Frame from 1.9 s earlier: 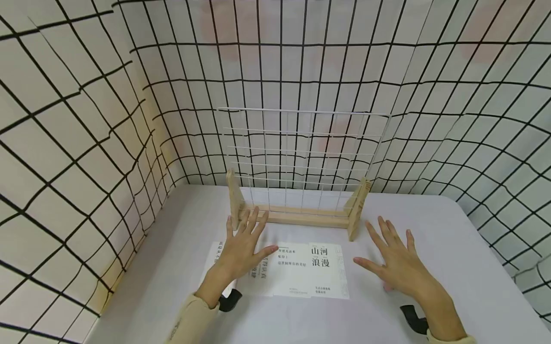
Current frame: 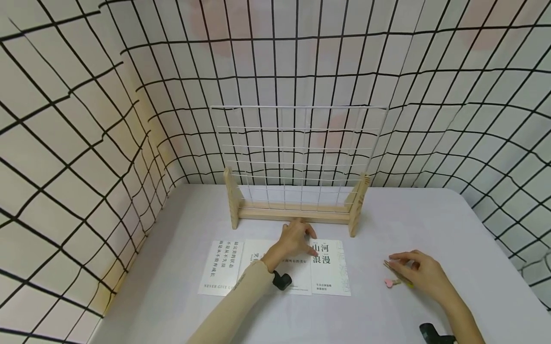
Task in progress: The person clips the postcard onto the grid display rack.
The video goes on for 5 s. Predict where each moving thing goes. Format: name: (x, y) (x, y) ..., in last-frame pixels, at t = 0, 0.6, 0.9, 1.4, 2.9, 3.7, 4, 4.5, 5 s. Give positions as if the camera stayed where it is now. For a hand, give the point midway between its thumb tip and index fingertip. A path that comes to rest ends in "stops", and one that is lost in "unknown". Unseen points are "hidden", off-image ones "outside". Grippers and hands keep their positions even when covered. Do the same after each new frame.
white postcard with large 山河浪漫 title: (331, 268) (331, 264) (331, 262) (329, 259) (287, 222) (252, 167) (251, 154) stops
wooden clip with pink decoration: (389, 264) (389, 262) (389, 261) (389, 260) (371, 234) (352, 235) (343, 231) (329, 219) (304, 181)
left hand: (320, 247) (323, 241) (323, 236) (316, 230) (269, 198) (233, 146) (234, 132) (234, 126) (236, 125)
right hand: (392, 260) (386, 262) (386, 261) (389, 251) (378, 235) (357, 237) (347, 233) (332, 220) (309, 183)

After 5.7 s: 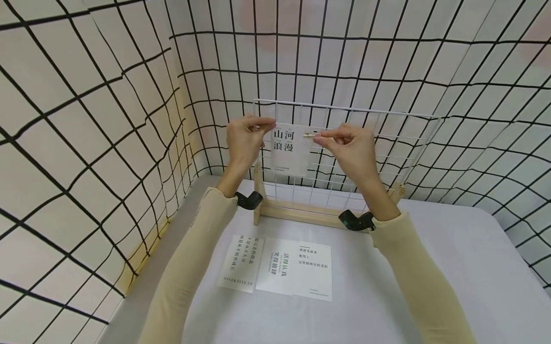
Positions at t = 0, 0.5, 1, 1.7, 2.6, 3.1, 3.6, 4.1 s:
wooden clip with pink decoration: (312, 136) (307, 126) stops
left hand: (278, 123) (279, 122) (279, 122) (279, 122) (272, 184) (291, 224) (302, 240) (306, 244)
right hand: (320, 137) (315, 127) (313, 124) (313, 122) (368, 194) (396, 240) (426, 270) (432, 286)

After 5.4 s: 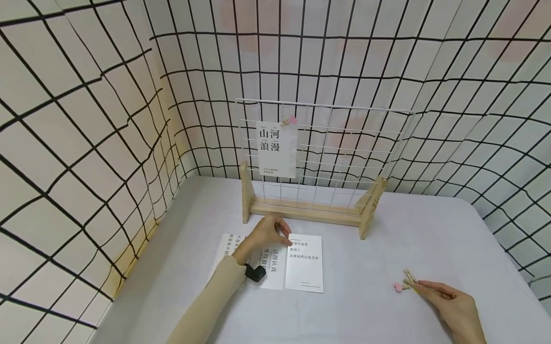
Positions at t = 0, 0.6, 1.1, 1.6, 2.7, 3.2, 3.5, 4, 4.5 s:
wooden clip with yellow decoration: (412, 284) (413, 285) (412, 284) (420, 281) (427, 279) stops
right hand: (419, 281) (419, 283) (418, 285) (424, 281) (435, 277) (438, 278) (437, 278) stops

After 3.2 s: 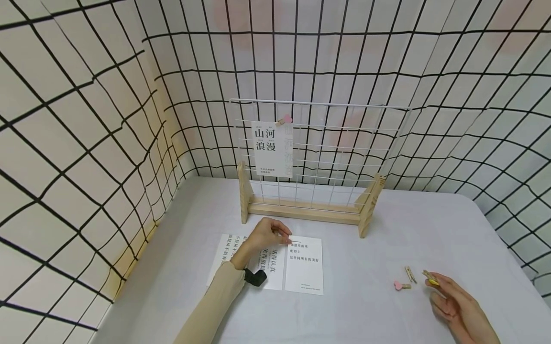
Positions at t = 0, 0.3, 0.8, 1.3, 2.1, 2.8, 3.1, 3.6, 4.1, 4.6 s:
white postcard with three lines of small text: (305, 265) (305, 264) (305, 265) (304, 260) (308, 226) (344, 160) (345, 151) stops
wooden clip with yellow decoration: (430, 278) (430, 278) (431, 276) (430, 276) (424, 277) (421, 274) (421, 274) (412, 269) (395, 178) (370, 128)
left hand: (295, 238) (294, 238) (295, 237) (294, 231) (296, 201) (330, 137) (330, 126) stops
right hand: (438, 276) (437, 276) (436, 278) (435, 278) (429, 280) (428, 276) (429, 276) (421, 268) (403, 180) (379, 132)

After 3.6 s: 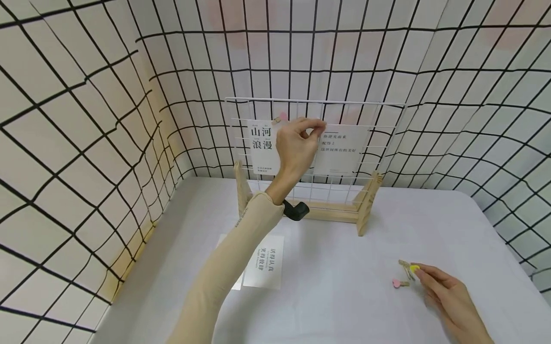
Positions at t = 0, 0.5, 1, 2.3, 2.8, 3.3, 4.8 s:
wooden clip with yellow decoration: (410, 267) (393, 175) (367, 126) (353, 124) stops
left hand: (328, 125) (327, 124) (326, 125) (327, 124) (322, 127) (310, 148) (258, 239)
right hand: (419, 266) (400, 178) (376, 130) (360, 123) (360, 122) (366, 144) (415, 276)

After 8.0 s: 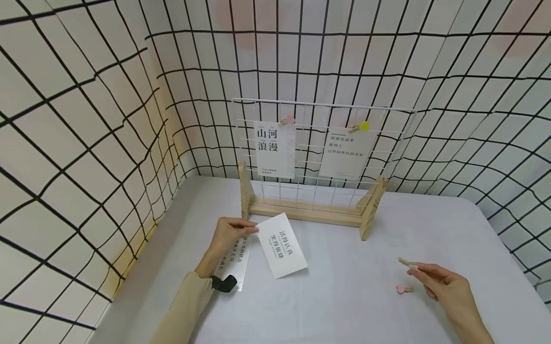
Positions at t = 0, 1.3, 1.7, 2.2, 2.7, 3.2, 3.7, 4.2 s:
white postcard with two bold lines 活得认真: (282, 246) (275, 201) (275, 192) (276, 189) (277, 188) (279, 186) stops
wooden clip with white decoration: (407, 264) (295, 187) (294, 173) (288, 172) (287, 174) stops
left hand: (260, 227) (252, 210) (254, 204) (256, 200) (257, 197) (259, 195) stops
right hand: (413, 266) (304, 189) (301, 175) (296, 173) (295, 174) stops

